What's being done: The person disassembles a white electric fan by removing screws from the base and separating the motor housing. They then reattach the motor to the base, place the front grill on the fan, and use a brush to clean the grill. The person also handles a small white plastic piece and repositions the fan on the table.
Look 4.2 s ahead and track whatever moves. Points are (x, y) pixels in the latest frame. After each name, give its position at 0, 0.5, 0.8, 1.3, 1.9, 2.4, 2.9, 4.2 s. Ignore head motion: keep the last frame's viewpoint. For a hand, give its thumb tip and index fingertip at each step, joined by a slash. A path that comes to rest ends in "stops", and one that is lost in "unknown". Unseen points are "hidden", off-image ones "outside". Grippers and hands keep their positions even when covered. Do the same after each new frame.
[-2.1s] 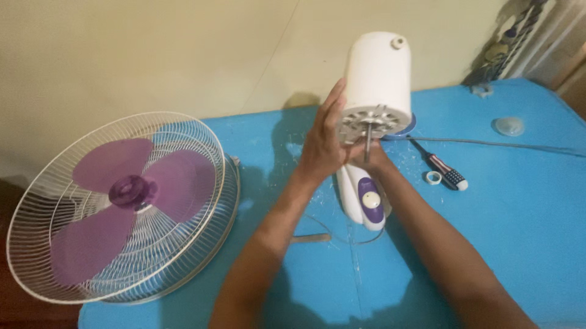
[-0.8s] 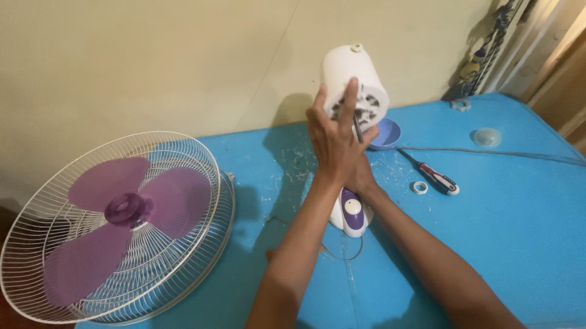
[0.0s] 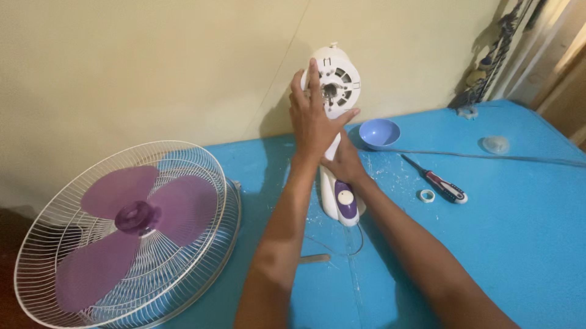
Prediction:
white fan body with motor and base: (333, 142) (328, 126) (327, 123) (322, 124) (315, 124) stops
small blue bowl: (379, 133) (379, 133) (379, 133) (379, 133) (379, 133) (379, 133) (373, 123) hidden
left hand: (358, 112)/(311, 62) (349, 161)/(307, 132) (357, 194)/(325, 151) (349, 199)/(322, 155) (343, 200)/(322, 159) (342, 198)/(322, 158) (344, 195)/(324, 163) (155, 204)/(149, 191)
right hand: (315, 157)/(329, 122) (315, 144)/(329, 115) (316, 144)/(330, 113) (313, 142)/(322, 112) (311, 146)/(322, 116) (317, 142)/(321, 121) (383, 139)/(383, 129) (188, 184)/(180, 169)

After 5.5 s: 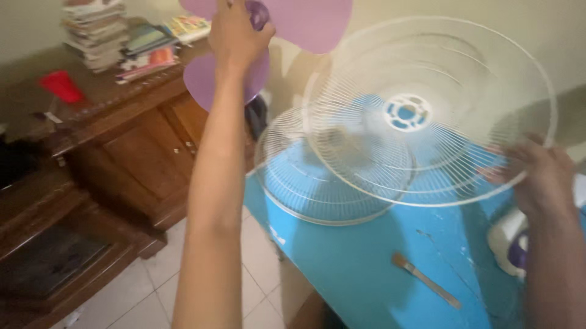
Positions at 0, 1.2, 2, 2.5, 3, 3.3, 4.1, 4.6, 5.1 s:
white rear wire grill with plastic hub: (410, 111) outside outside outside outside outside outside outside outside
purple three-blade propeller: (254, 16) (357, 126) (351, 138) stops
left hand: (272, 27)/(254, 9) (380, 104)/(377, 87) (553, 145)/(558, 87) (543, 145)/(543, 93) (522, 143)/(526, 92) (526, 138)/(519, 94) (519, 134)/(500, 91) (521, 134)/(515, 89) (529, 125)/(522, 81)
right hand: (525, 149)/(527, 139) outside outside outside outside outside outside outside outside

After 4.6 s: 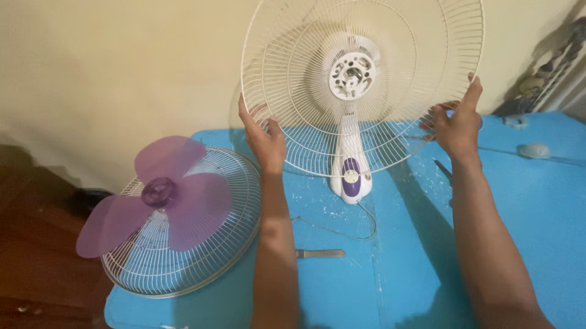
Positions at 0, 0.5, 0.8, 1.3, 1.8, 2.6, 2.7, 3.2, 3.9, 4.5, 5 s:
small wooden-handled brush: (312, 253) (312, 253) (312, 253) (312, 253) (312, 253) (312, 253) (312, 253) (312, 253) (311, 253) (416, 23) (381, 23)
left hand: (272, 120)/(240, 95) (269, 112)/(238, 89) (270, 111)/(238, 86) (276, 108)/(237, 81) (261, 103)/(234, 77) (361, 87)/(345, 40) (360, 86)/(346, 40) (364, 88)/(359, 43) (355, 86)/(345, 47) (358, 91)/(354, 44) (359, 90)/(355, 44)
right hand: (439, 112)/(474, 78) (438, 110)/(478, 76) (438, 108)/(482, 72) (443, 105)/(486, 70) (444, 104)/(482, 69) (444, 97)/(483, 61) (443, 96)/(481, 59) (493, 160)/(483, 149) (324, 253)/(322, 241) (431, 27)/(445, 23) (391, 22)/(388, 15)

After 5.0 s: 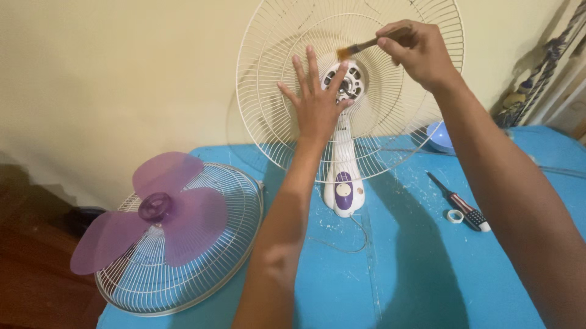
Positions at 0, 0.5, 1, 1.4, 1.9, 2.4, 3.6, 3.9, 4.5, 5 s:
small wooden-handled brush: (371, 43) (368, 44) (369, 43) (362, 48) (365, 27) (357, 39) (350, 40) (353, 48) (354, 43) (352, 41)
right hand: (379, 43)/(377, 37) (372, 42)/(370, 37) (373, 45)/(371, 41) (364, 42)/(364, 42) (368, 19)/(367, 18) (363, 21)/(367, 25) (353, 48)/(346, 39) (358, 60)/(351, 50) (352, 48)/(358, 42) (352, 45)/(363, 44)

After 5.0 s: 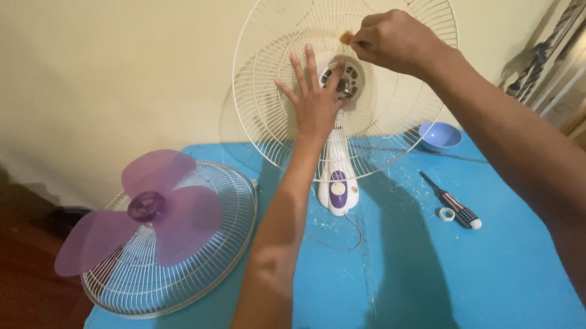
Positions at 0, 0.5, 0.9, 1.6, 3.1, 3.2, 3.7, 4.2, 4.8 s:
small wooden-handled brush: (353, 39) (356, 24) (351, 57) (385, 86) (353, 55) (355, 59) (352, 171) (409, 125) (360, 184)
right hand: (352, 44)/(364, 43) (358, 33)/(366, 34) (354, 65)/(359, 61) (386, 84)/(384, 70) (355, 65)/(347, 55) (362, 76)/(354, 64) (352, 171)/(347, 168) (403, 128)/(402, 130) (367, 196)/(360, 181)

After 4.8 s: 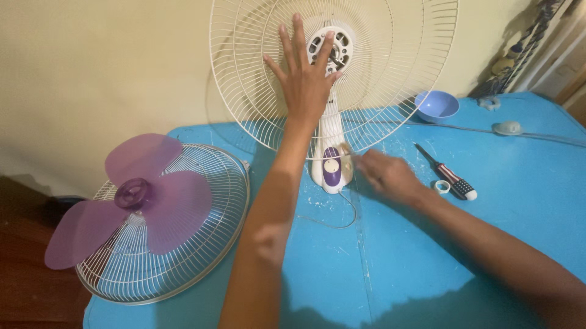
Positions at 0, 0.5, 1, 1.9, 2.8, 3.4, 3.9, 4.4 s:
small wooden-handled brush: (354, 157) (410, 108) (401, 142) (336, 75) (299, 100) (265, 75) (308, 119) outside
left hand: (341, 75)/(333, 32) (339, 78)/(335, 37) (339, 78)/(334, 38) (331, 87)/(334, 67) (303, 115)/(308, 102) (259, 83)/(267, 72) (304, 126)/(305, 126) outside
right hand: (362, 170)/(354, 154) (407, 111)/(410, 108) (403, 159)/(399, 149) (337, 85)/(336, 73) (329, 82)/(347, 38) stops

